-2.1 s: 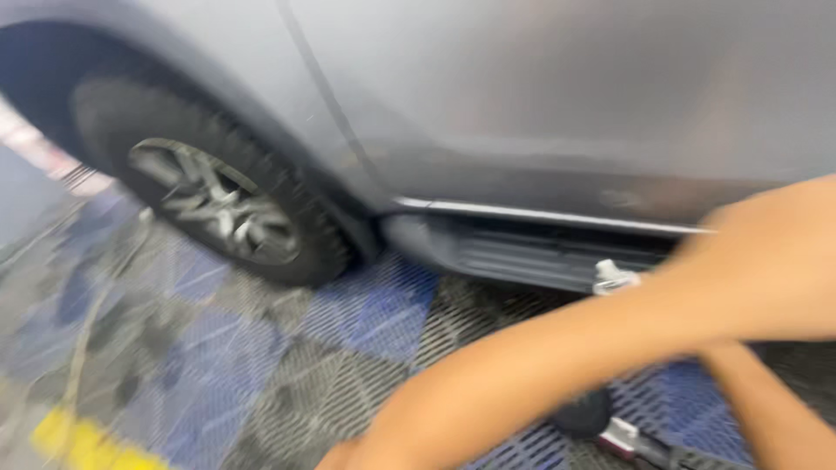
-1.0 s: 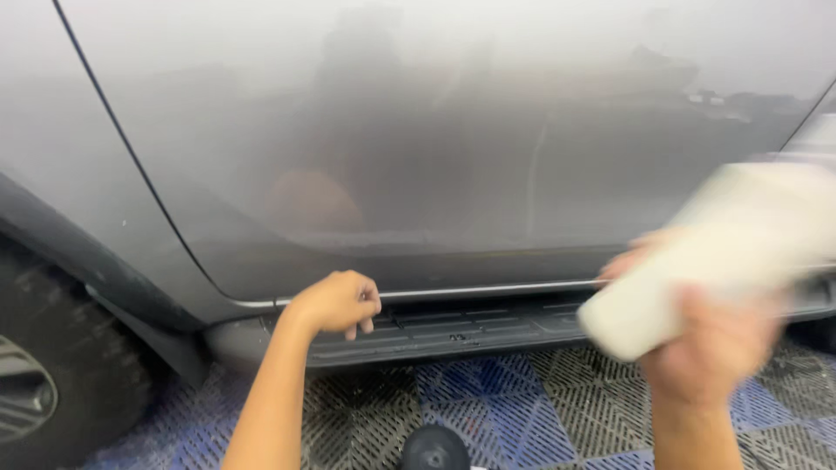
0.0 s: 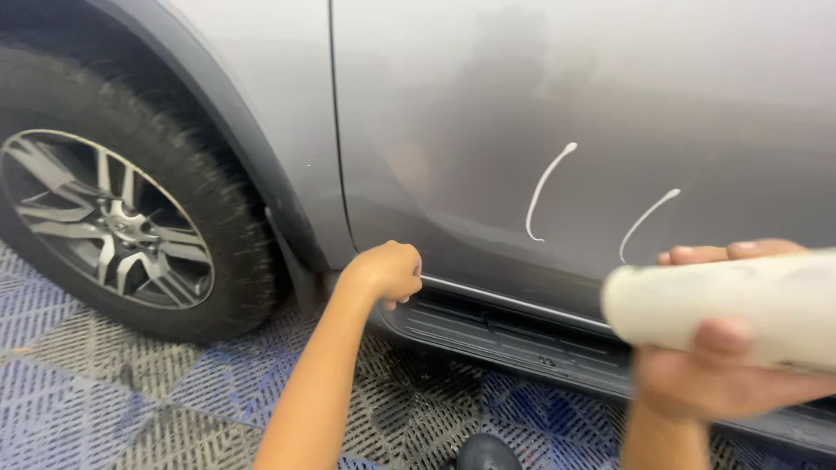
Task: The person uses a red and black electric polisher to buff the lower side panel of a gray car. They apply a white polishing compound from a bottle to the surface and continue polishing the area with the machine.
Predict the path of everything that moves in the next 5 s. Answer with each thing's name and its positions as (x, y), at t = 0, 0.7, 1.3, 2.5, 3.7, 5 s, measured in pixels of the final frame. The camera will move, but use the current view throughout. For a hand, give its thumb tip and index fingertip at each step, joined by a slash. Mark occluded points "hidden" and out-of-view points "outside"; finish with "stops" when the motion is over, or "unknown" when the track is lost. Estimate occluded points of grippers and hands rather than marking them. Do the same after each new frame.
white polishing compound bottle: (734, 311) (749, 348) hidden hidden hidden hidden
red and black electric polisher: (491, 456) (491, 456) (491, 456) (547, 446) (522, 220) (588, 244)
left hand: (401, 285)/(404, 292) (408, 299)/(403, 306) (514, 390)/(504, 374) (487, 402)/(514, 396) (569, 242)/(510, 190) (634, 265)/(602, 205)
right hand: (648, 281)/(685, 241) (680, 350)/(743, 297) outside outside/(635, 448) (517, 327)/(525, 276) (536, 340)/(565, 308)

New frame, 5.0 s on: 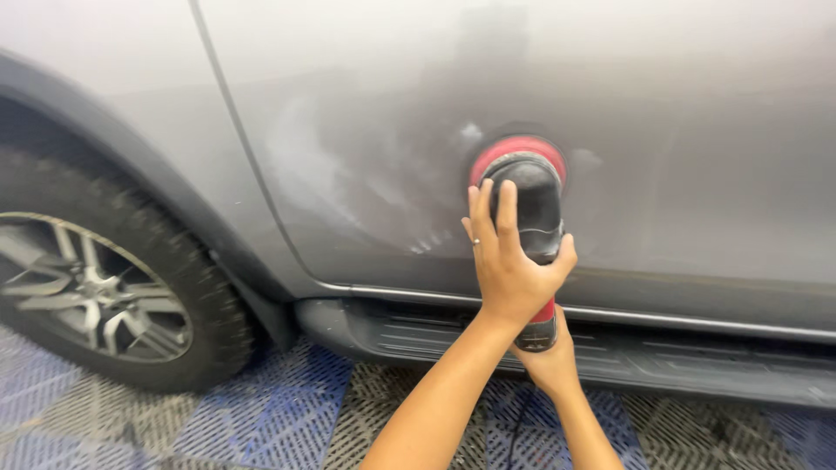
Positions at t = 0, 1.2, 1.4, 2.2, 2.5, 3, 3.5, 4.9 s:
red and black electric polisher: (528, 228) (366, 224) (406, 226) (559, 227) (637, 231) (709, 234) (627, 252) (624, 275)
left hand: (566, 242)/(507, 185) (381, 203)/(286, 177) (418, 209)/(325, 179) (581, 232)/(512, 173) (660, 240)/(619, 169) (735, 260)/(714, 180) (647, 262)/(597, 201) (656, 307)/(624, 239)
right hand: (501, 339)/(529, 300) (428, 331)/(445, 266) (438, 343)/(467, 270) (513, 336)/(563, 287) (547, 332)/(596, 293) (584, 339)/(631, 308) (554, 352)/(602, 309) (541, 376)/(583, 345)

